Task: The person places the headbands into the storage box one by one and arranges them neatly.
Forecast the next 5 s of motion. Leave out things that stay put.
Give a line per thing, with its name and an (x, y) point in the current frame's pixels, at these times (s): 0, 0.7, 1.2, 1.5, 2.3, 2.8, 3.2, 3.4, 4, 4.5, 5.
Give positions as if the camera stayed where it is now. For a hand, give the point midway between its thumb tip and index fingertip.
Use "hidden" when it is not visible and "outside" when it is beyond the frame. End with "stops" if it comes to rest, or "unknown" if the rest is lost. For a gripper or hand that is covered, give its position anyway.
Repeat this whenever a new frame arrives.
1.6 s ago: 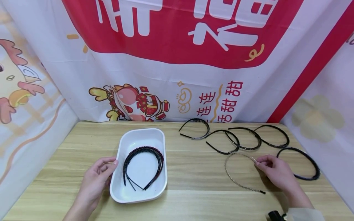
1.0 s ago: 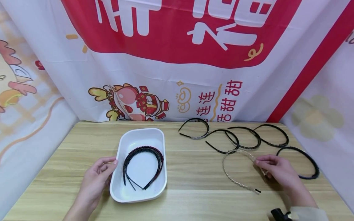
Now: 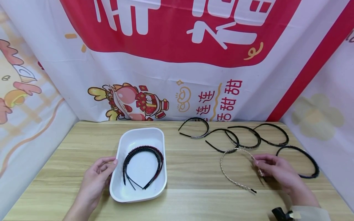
thin gold twisted headband: (240, 168) (238, 163) (234, 162) (234, 159) (231, 157) (229, 156) (221, 152) (216, 151) (203, 149) (191, 150) (178, 150)
right hand: (249, 159) (248, 156) (244, 155) (244, 153) (243, 152) (241, 151) (232, 146) (228, 145) (215, 143) (204, 144) (191, 143)

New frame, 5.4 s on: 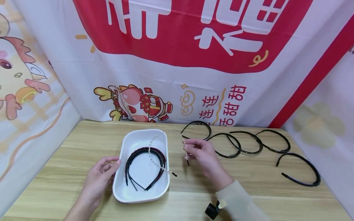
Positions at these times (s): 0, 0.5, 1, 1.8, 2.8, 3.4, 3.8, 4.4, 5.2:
thin gold twisted headband: (168, 151) (154, 152) (151, 155) (143, 157) (143, 158) (145, 159) stops
right hand: (181, 145) (168, 145) (162, 146) (155, 149) (155, 150) (156, 148) (156, 150) (156, 152) (165, 151)

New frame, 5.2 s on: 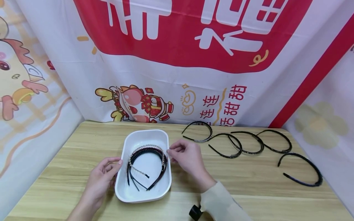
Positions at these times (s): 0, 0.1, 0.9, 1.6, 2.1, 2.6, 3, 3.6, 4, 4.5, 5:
black toothed headband with silver sides: (198, 131) (198, 131) (198, 131) (198, 131) (198, 131) (198, 131) (198, 131) (195, 133) (194, 135) (193, 137) (191, 137)
right hand: (166, 150) (168, 151) (194, 151) (200, 145) (202, 141) (203, 138) (204, 137) (204, 140) (202, 140) stops

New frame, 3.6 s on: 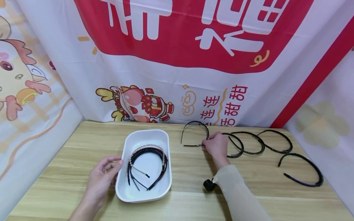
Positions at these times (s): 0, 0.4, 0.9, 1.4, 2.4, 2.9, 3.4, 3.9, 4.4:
black toothed headband with silver sides: (195, 133) (194, 136) (193, 137) (191, 137) (189, 143) (187, 144) (186, 143) (185, 140) (179, 138)
right hand: (204, 140) (203, 140) (202, 139) (200, 140) (199, 143) (198, 145) (198, 144) (196, 142) (191, 140)

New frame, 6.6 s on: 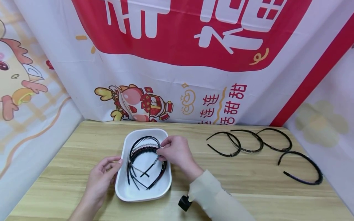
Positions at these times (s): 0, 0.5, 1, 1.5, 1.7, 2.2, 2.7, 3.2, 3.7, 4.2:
black toothed headband with silver sides: (145, 153) (146, 156) (145, 158) (145, 158) (145, 158) (145, 158) (145, 158) (145, 160) stops
right hand: (156, 149) (157, 150) (158, 152) (154, 156) (153, 156) (152, 157) (146, 166) (146, 171) (146, 175) (146, 174)

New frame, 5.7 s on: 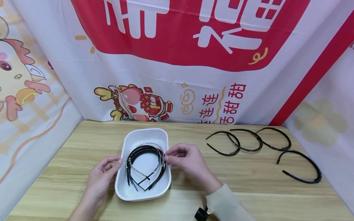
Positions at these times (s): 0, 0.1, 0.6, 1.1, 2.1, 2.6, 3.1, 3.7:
right hand: (163, 156) (166, 156) (180, 155) (197, 154) (227, 151) (236, 150) (243, 150) (246, 148)

